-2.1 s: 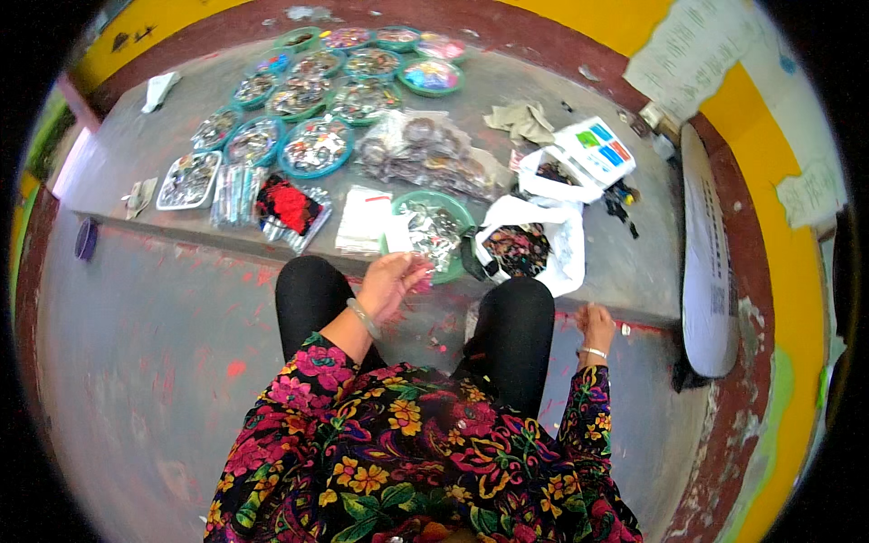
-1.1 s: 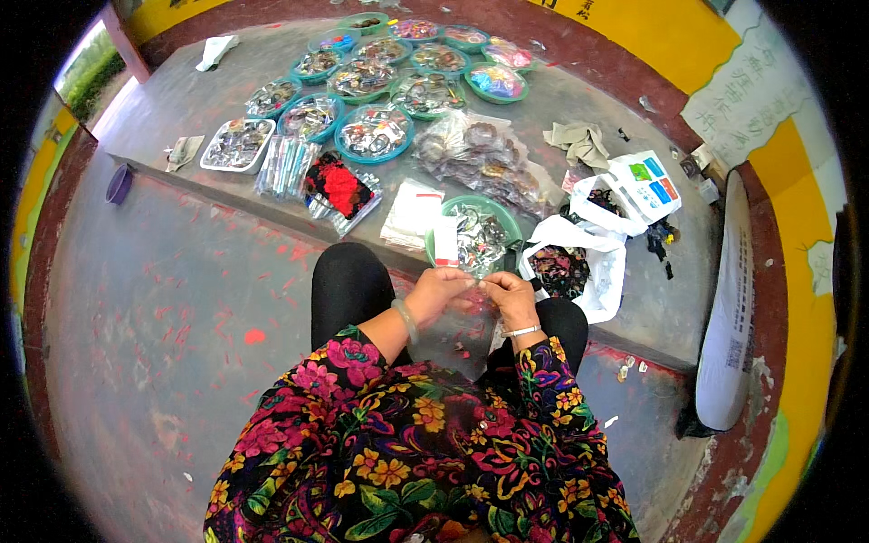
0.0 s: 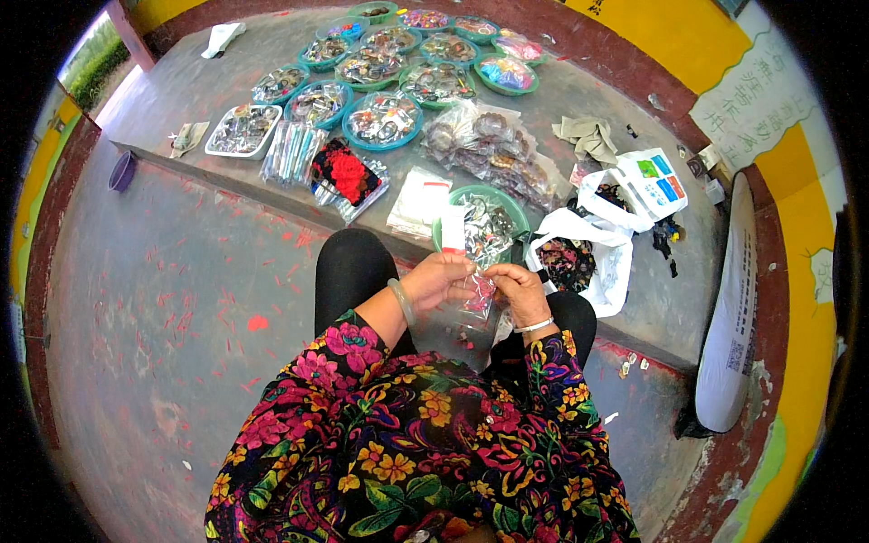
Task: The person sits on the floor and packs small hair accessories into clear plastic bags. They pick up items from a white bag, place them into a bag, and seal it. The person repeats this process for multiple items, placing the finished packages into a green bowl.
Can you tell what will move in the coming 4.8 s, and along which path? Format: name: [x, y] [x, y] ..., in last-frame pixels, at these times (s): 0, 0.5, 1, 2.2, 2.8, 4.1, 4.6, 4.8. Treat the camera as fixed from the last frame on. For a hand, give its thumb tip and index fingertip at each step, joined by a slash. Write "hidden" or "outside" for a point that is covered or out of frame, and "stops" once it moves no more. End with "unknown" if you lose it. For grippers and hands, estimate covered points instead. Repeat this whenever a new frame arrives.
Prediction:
left hand: [471, 265]/[478, 270] [472, 263]/[480, 269] [473, 264]/[480, 270] [478, 272]/[484, 272] [479, 283]/[476, 285] [477, 285]/[475, 286] [470, 264]/[474, 269] [471, 263]/[476, 268]
right hand: [496, 278]/[487, 274] [497, 279]/[487, 275] [498, 274]/[490, 264] [498, 272]/[497, 272] [490, 282]/[493, 282] [490, 291]/[493, 291] [508, 270]/[503, 273] [502, 271]/[497, 273]

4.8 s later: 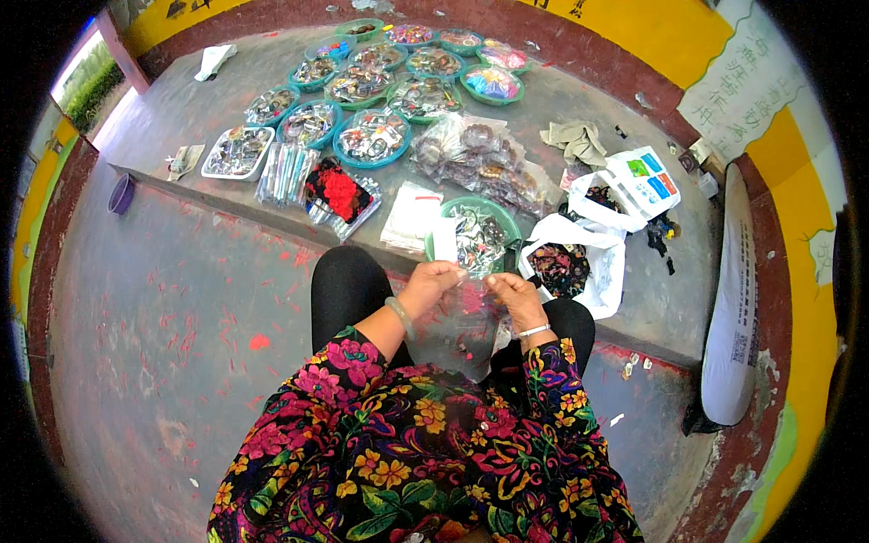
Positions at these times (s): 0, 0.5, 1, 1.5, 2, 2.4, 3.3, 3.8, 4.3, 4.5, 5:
clear packet with pink hair accessory: [474, 296] [480, 294] [477, 305] [470, 290] [470, 285] [472, 283] [475, 272] [448, 278] [457, 272] [453, 277] [471, 248]
left hand: [462, 273]/[467, 278] [468, 276]/[473, 281] [473, 290]/[473, 295] [458, 271]/[462, 279] [459, 268]/[467, 274] [463, 275]/[469, 282] [465, 282]/[469, 285] [450, 274]/[451, 275] [455, 280]/[454, 281] [451, 284]/[452, 283] [461, 254]/[462, 255]
right hand: [493, 279]/[488, 281] [496, 279]/[492, 281] [485, 285]/[483, 286] [487, 281]/[482, 285] [480, 291]/[477, 297] [477, 291]/[477, 296] [484, 286]/[481, 292] [474, 311]/[479, 312] [465, 331]/[472, 330] [462, 337]/[471, 334] [461, 339]/[468, 336]

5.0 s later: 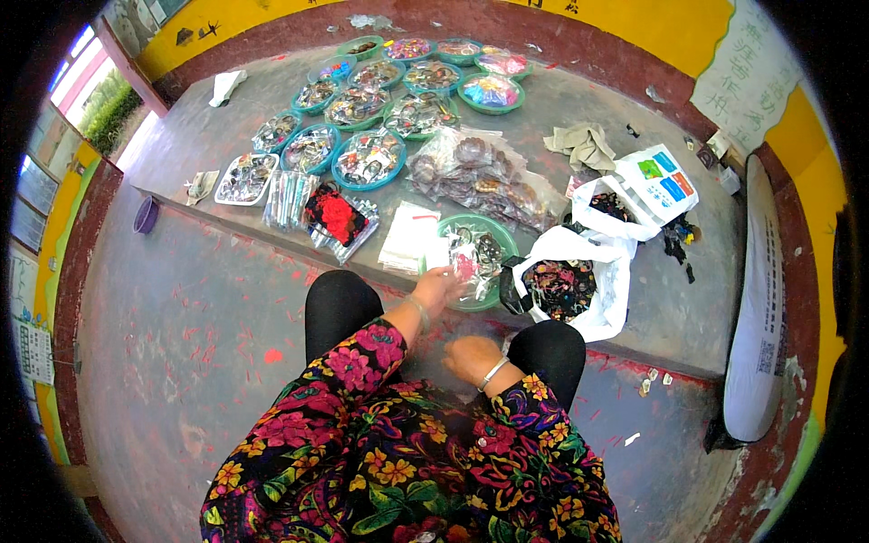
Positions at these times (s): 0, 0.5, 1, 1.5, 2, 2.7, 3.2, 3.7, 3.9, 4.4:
stack of empty plastic bags with red strip: [437, 254] [437, 262] [441, 263] [451, 251] [462, 323] [459, 327] [454, 322] [458, 317] stops
left hand: [453, 274]/[455, 275] [425, 268]/[427, 270] [437, 270]/[434, 273] [444, 258]/[441, 258] [456, 318]/[456, 316] [458, 319]/[466, 318] [454, 312]/[464, 311] [462, 331]/[469, 304] stops
right hand: [446, 362]/[455, 359] [446, 364]/[456, 359] [450, 366]/[456, 360] [463, 325]/[469, 316] [480, 294]/[479, 291] [477, 298]/[480, 303] [472, 306]/[476, 303] [480, 299]/[478, 300] [484, 297]/[481, 300] [496, 292]/[493, 296]

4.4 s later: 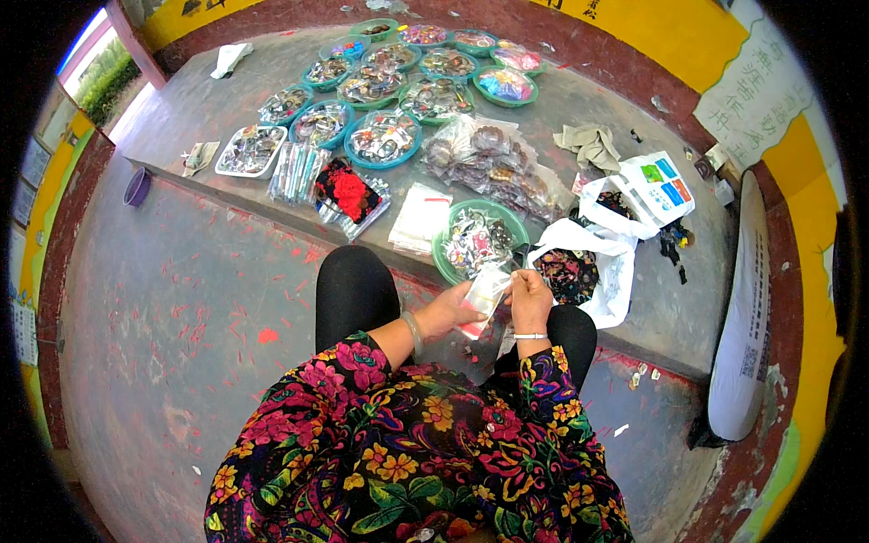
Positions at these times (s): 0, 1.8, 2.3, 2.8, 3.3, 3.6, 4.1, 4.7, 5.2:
stack of empty plastic bags with red strip: [482, 299] [460, 245] stops
single clear plastic bag: hidden [508, 273] [488, 273] [476, 283] [478, 284] [475, 283] [477, 298] [479, 287] [478, 295]
left hand: [484, 316]/[490, 291] [471, 267]/[468, 242] [468, 278]/[474, 276] [464, 290]/[468, 290] [469, 294]/[473, 290] [465, 281]/[470, 285] [465, 291]/[471, 293] [466, 288]/[471, 287] [470, 292]/[474, 293]
right hand: [514, 275]/[511, 279] [539, 272]/[535, 276] [500, 276]/[495, 277] [479, 302]/[477, 303] [480, 301]/[484, 303] [492, 294]/[499, 296] [486, 305]/[488, 303] [497, 287]/[494, 287] [502, 282]/[490, 288]

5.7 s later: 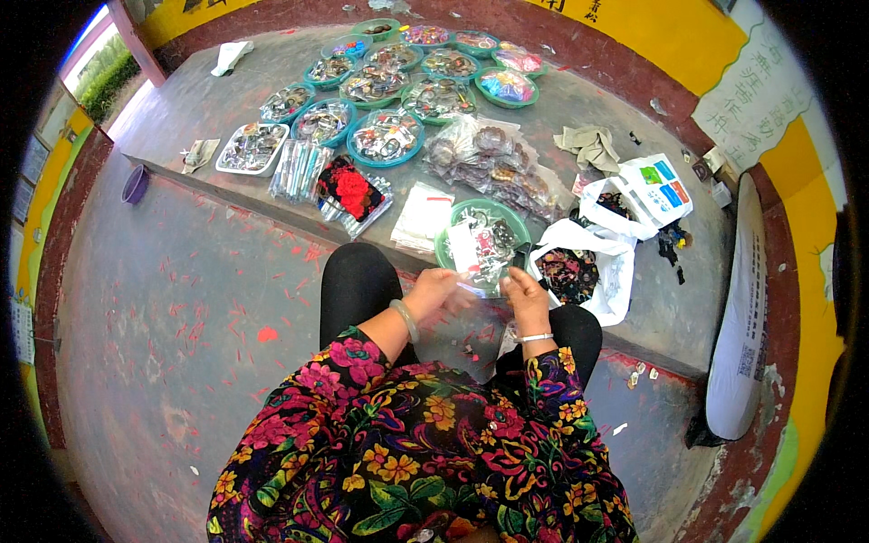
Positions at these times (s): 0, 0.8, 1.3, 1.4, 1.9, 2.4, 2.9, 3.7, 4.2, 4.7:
left hand: [467, 277]/[471, 287] [463, 308]/[462, 306] [462, 315]/[460, 310] [462, 315]/[459, 312] [462, 318]/[460, 313] [468, 303]/[467, 302] [465, 302]/[466, 299] [462, 302]/[463, 302] [464, 305]/[467, 304] [465, 308]/[466, 308]
right hand: [506, 279]/[504, 275] [483, 312]/[483, 306] [471, 321]/[468, 315] [471, 323]/[469, 318] [477, 329]/[476, 327] [475, 320]/[478, 321] [477, 314]/[479, 317] [579, 292]/[577, 292] [542, 291]/[548, 298] [540, 291]/[552, 296]

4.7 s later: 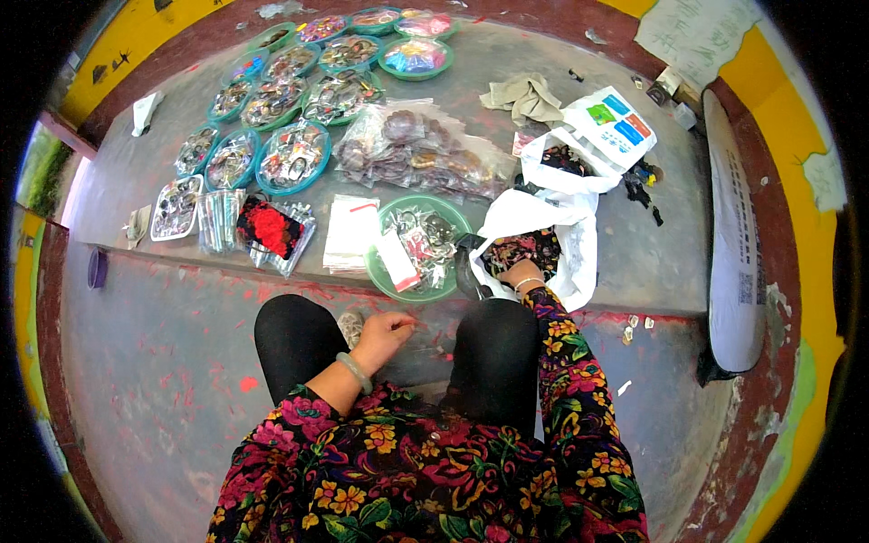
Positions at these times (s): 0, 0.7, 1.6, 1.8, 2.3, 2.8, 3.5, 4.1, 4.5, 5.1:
single clear plastic bag: hidden hidden hidden hidden hidden [429, 370] [387, 361] [345, 375] [358, 366] [400, 365]
dark hair tie with amber ornament: hidden hidden hidden hidden [502, 256] [417, 318] [381, 322] [324, 328] [339, 326] [401, 331]
cream and black hair tie: hidden [537, 260] [548, 254] [552, 248] [518, 245] [435, 331] [423, 310] [456, 297] [520, 268] hidden
left hand: [411, 328]/[414, 327] [412, 327]/[416, 325] [411, 322]/[414, 317] [409, 322]/[414, 316] [405, 318]/[413, 313] [381, 333]/[397, 334] [359, 331]/[370, 329] [300, 332]/[307, 332] [319, 333]/[327, 332] [400, 341]/[407, 338]
right hand: [499, 275]/[515, 276] [550, 255]/[546, 255] [562, 247]/[558, 250] [567, 240]/[564, 245] [541, 241]/[534, 245] [435, 302]/[431, 306] [431, 297]/[430, 302] [469, 284]/[467, 286] [527, 261]/[530, 256] [410, 338]/[402, 319]

